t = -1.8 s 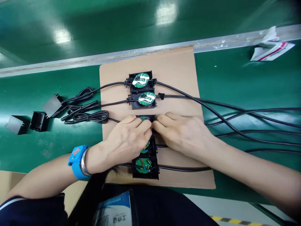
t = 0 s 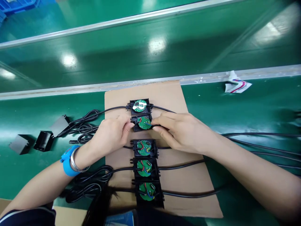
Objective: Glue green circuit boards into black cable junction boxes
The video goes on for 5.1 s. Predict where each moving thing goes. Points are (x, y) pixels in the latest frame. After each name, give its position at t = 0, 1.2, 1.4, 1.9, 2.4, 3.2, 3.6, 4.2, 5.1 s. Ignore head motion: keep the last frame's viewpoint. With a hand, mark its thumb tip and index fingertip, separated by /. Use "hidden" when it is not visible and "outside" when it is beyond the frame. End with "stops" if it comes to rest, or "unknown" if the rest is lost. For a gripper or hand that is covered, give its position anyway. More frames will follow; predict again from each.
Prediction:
left hand: (129, 123)/(127, 127) (126, 122)/(124, 130) (126, 123)/(125, 125) (128, 132)/(135, 121) (138, 129)/(140, 128) (138, 130)/(147, 126) (136, 130)/(147, 124) (135, 132)/(148, 124) (121, 109)/(117, 117)
right hand: (156, 127)/(152, 127) (149, 129)/(144, 128) (149, 128)/(146, 129) (149, 129)/(147, 128) (159, 131)/(151, 124) (157, 124)/(157, 128) (157, 123)/(156, 127) (156, 123)/(155, 128) (166, 109)/(151, 102)

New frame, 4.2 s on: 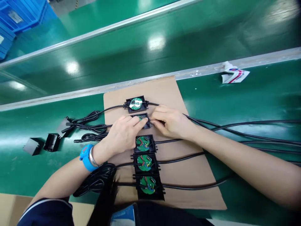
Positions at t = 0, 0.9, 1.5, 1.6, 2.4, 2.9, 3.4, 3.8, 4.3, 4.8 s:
left hand: (134, 129)/(146, 120) (118, 107)/(115, 115) (124, 106)/(121, 113) (124, 106)/(122, 113) (123, 111)/(121, 117) (122, 109)/(121, 111) (125, 107)/(127, 106) (131, 114)/(138, 111) (132, 113)/(136, 111) (135, 112)/(139, 109)
right hand: (153, 118)/(153, 124) (160, 104)/(146, 98) (147, 97)/(142, 103) (147, 98)/(142, 105) (141, 108)/(141, 111) (140, 109)/(142, 113) (142, 110)/(140, 112) (154, 108)/(150, 108) (149, 103)/(149, 108) (148, 105)/(146, 107)

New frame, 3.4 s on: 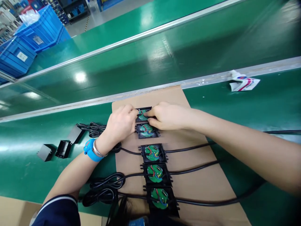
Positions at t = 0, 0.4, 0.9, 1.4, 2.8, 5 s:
left hand: (135, 115)/(136, 114) (140, 122)/(146, 119) (141, 121)/(145, 119) (144, 120)/(147, 118) (132, 119)/(134, 119) outside
right hand: (151, 119)/(149, 121) (163, 117)/(159, 116) (158, 111)/(158, 116) (156, 113)/(155, 115) (145, 119)/(147, 121) unknown

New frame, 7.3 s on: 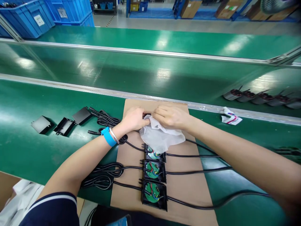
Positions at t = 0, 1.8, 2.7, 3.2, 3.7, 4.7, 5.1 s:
white tissue sheet: (160, 134) (159, 126) (158, 124) (159, 123) (163, 127) (185, 146) (181, 153)
left hand: (149, 120)/(146, 120) (151, 125)/(149, 116) (152, 125)/(148, 119) (151, 125)/(149, 117) (152, 125)/(150, 116) (152, 125)/(150, 115) (178, 150)/(169, 143)
right hand: (155, 117)/(154, 119) (153, 115)/(149, 114) (151, 115)/(153, 113) (153, 114)/(155, 114) (156, 118)/(157, 118) (173, 129)/(177, 131) (184, 141)/(191, 144)

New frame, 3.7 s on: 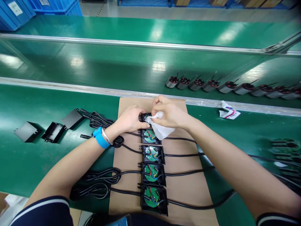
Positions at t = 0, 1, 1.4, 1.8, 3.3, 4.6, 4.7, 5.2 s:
white tissue sheet: (160, 127) (184, 149) (182, 159) (185, 162) (155, 112) outside outside hidden
left hand: (148, 126)/(146, 115) (149, 125)/(146, 115) (178, 160)/(167, 147) (187, 169)/(168, 152) (149, 125)/(144, 115) outside outside unknown
right hand: (152, 118)/(154, 117) (172, 130)/(176, 132) (185, 147)/(192, 150) (180, 169)/(190, 174) (154, 112)/(153, 113) outside outside outside

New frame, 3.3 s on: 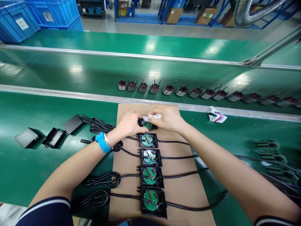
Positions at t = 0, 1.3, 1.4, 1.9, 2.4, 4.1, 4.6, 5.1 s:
bunch of cabled black junction boxes: (150, 157) (150, 157) (150, 157) (150, 157) (150, 157) (133, 121) (134, 61) (118, 74)
white tissue sheet: (152, 117) outside outside hidden hidden hidden hidden hidden
left hand: (147, 130)/(142, 120) outside outside unknown
right hand: (151, 118)/(150, 118) outside outside outside (186, 206)/(181, 169) (287, 131)/(295, 126) (221, 41)/(224, 44) (130, 90)/(131, 84)

